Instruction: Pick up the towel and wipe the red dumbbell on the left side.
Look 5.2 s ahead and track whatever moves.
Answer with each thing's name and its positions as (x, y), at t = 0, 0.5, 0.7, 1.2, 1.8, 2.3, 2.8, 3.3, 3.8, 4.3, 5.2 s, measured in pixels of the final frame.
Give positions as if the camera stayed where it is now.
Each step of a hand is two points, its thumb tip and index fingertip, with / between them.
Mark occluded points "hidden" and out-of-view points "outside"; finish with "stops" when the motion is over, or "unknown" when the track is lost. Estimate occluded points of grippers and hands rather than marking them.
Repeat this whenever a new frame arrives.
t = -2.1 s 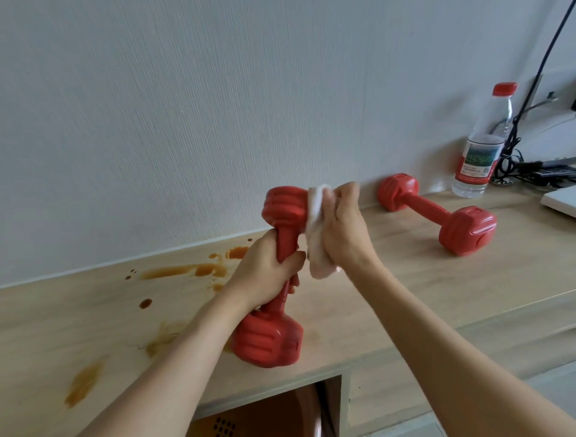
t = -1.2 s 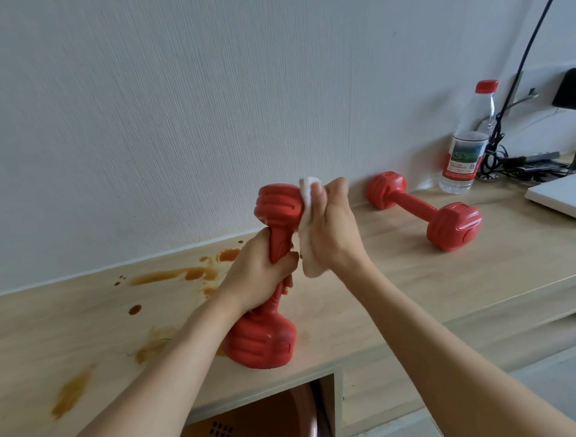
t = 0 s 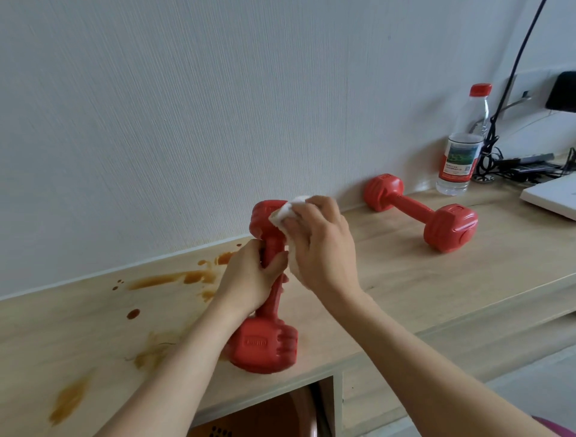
red dumbbell: (270, 284) (265, 282) (262, 278) (263, 279) (260, 279) (261, 279) (266, 282) (267, 286) (263, 281) (259, 278) (259, 277)
white towel: (288, 219) (304, 240) (297, 235) (295, 237) (291, 242) (296, 242) (294, 228) (317, 246) (294, 230) (275, 215) (285, 225)
left hand: (284, 250)/(280, 257) (279, 249)/(272, 251) (275, 246)/(267, 246) (278, 249)/(272, 248) (273, 247)/(268, 249) (275, 248)/(268, 250) (285, 253)/(278, 254) (295, 255)/(286, 247) (282, 235)/(281, 246) (270, 233)/(266, 241) (272, 233)/(267, 240)
right hand: (286, 215)/(282, 218) (303, 207)/(297, 214) (296, 195)/(294, 207) (291, 198)/(300, 210) (280, 206)/(290, 217) (291, 205)/(300, 219) (297, 188)/(298, 193) (315, 194)/(292, 211) (301, 199)/(296, 193) (281, 214)/(274, 202) (277, 207)/(279, 210)

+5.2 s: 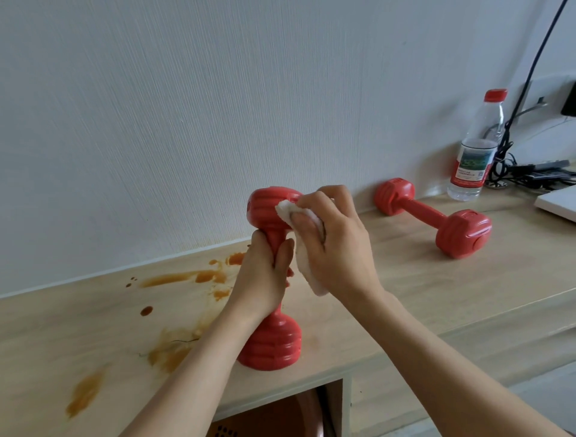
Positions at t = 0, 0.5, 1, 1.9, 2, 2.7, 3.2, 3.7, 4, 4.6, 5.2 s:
red dumbbell: (273, 278) (269, 276) (276, 281) (273, 280) (275, 280) (272, 270) (266, 276) (261, 279) (265, 288) (283, 282) (302, 276)
white towel: (301, 227) (311, 251) (314, 235) (319, 235) (322, 239) (331, 205) (326, 229) (309, 206) (321, 233) (377, 261) (383, 237)
left hand: (286, 234)/(281, 241) (282, 235)/(278, 242) (297, 239)/(297, 248) (296, 236)/(294, 248) (298, 238)/(296, 250) (296, 239)/(289, 229) (299, 241)/(292, 245) (298, 255)/(291, 254) (308, 265)/(303, 260) (328, 288)/(322, 245) (354, 262)/(340, 223)
right hand: (294, 209)/(295, 212) (308, 215)/(302, 221) (323, 189)/(312, 198) (323, 190)/(313, 199) (325, 189)/(315, 202) (329, 177)/(331, 165) (320, 186)/(322, 211) (311, 214)/(304, 214) (310, 202)/(311, 216) (341, 220)/(331, 210) (355, 192)/(344, 213)

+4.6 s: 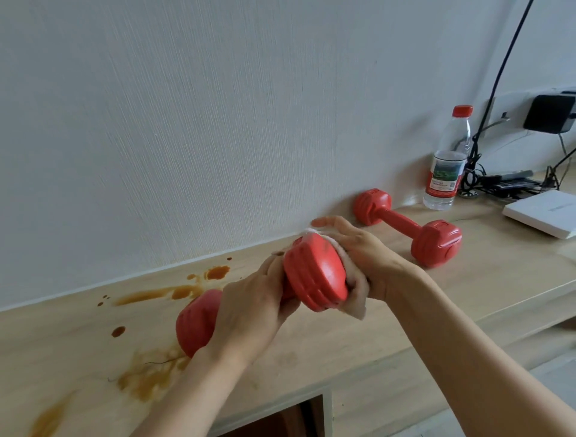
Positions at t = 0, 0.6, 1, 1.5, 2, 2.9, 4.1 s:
red dumbbell: (258, 298) (276, 293) (291, 280) (283, 283) (281, 300) (283, 305) (265, 308)
white towel: (351, 275) (356, 251) (357, 272) (298, 210) (283, 225) (271, 222) (279, 236)
left hand: (304, 303)/(297, 259) (328, 277)/(314, 238) (318, 244)/(307, 252) (310, 269)/(302, 251) (306, 276)/(300, 262) (304, 281)/(301, 272) (295, 294)/(289, 271)
right hand: (316, 234)/(305, 224) (327, 207)/(318, 227) (339, 228)/(334, 255) (289, 237)/(307, 184) (279, 239)/(284, 198) (261, 240)/(278, 198) (267, 249)/(288, 215)

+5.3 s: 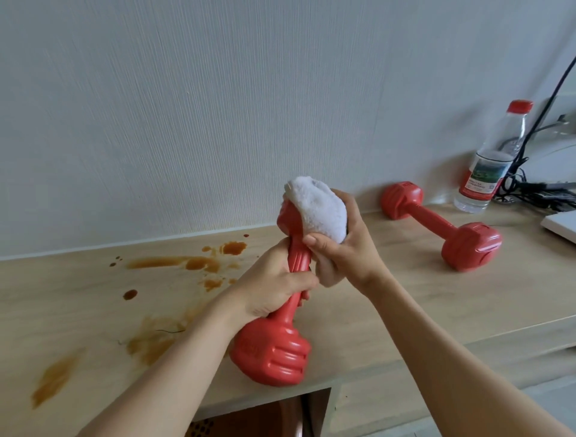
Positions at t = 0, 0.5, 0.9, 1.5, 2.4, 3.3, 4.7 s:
red dumbbell: (292, 287) (284, 282) (275, 283) (271, 282) (280, 284) (275, 282) (247, 240)
white towel: (321, 216) (303, 209) (310, 217) (293, 210) (305, 207) (318, 207) (333, 242)
left hand: (322, 279)/(320, 254) (311, 269)/(291, 254) (305, 284)/(300, 261) (295, 278)/(288, 254) (305, 278)/(306, 254) (301, 275)/(302, 252) (266, 215)/(261, 217)
right hand: (303, 239)/(318, 196) (283, 224)/(317, 190) (285, 236)/(312, 203) (270, 224)/(308, 192) (286, 227)/(313, 197) (320, 192)/(303, 200) (340, 229)/(323, 197)

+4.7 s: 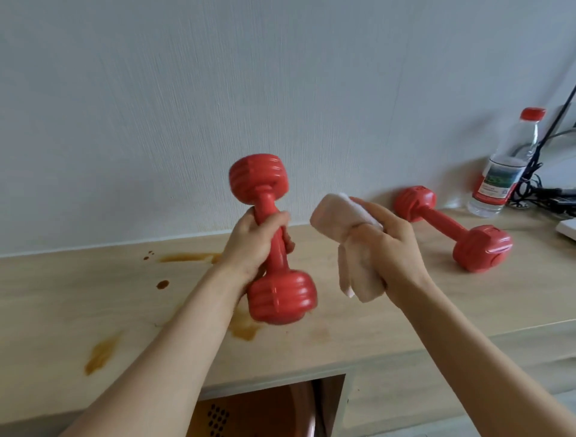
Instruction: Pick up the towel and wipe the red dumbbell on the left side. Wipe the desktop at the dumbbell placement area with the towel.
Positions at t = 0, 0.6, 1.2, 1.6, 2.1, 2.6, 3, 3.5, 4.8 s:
red dumbbell: (271, 236) (265, 215) (256, 211) (287, 226) (317, 223) (388, 235) (399, 233) (399, 234) (402, 231)
white towel: (349, 239) (310, 307) (375, 269) (361, 255) (356, 302) (446, 228) (462, 234) (462, 241) (385, 240)
left hand: (288, 214)/(283, 216) (274, 197)/(270, 203) (258, 193)/(248, 191) (285, 212)/(279, 211) (326, 211)/(329, 211) (398, 224)/(400, 227) (410, 220)/(415, 229) (419, 227)/(408, 233) (334, 237)/(341, 242)
right hand: (355, 227)/(340, 198) (315, 243)/(273, 251) (385, 238)/(349, 252) (367, 243)/(377, 205) (382, 237)/(361, 239) (472, 193)/(458, 200) (483, 200)/(469, 200) (479, 211)/(465, 211) (390, 218)/(390, 201)

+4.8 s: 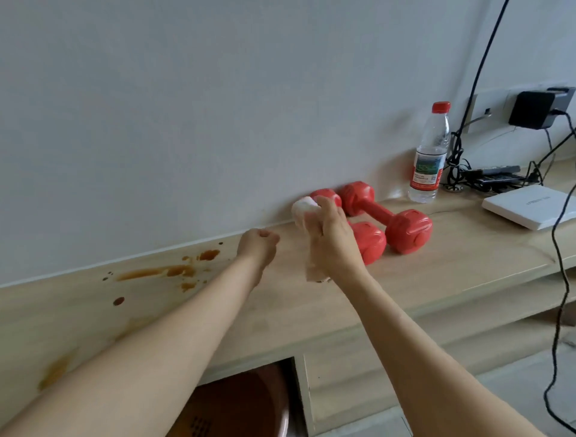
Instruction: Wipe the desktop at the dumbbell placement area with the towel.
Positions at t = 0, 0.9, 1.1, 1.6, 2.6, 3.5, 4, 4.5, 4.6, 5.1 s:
white towel: (310, 232) (243, 251) (243, 243) (163, 262) (82, 291) (193, 285) (233, 290) (241, 296) (249, 305) (251, 307)
left hand: (274, 236)/(279, 240) (260, 264)/(257, 242) (253, 252)/(246, 230) (172, 266)/(158, 254) (93, 285)/(83, 281) (186, 285)/(192, 272) (235, 296)/(239, 281) (248, 302)/(244, 302) (260, 320)/(259, 297) (257, 324)/(256, 301)
right hand: (309, 212)/(312, 197) (275, 259)/(269, 253) (268, 256)/(259, 248) (234, 269)/(230, 266) (222, 265)/(226, 258) (231, 266)/(232, 261) (289, 280)/(277, 264) (301, 290)/(292, 273) (303, 287)/(295, 272) (285, 305)/(275, 309)

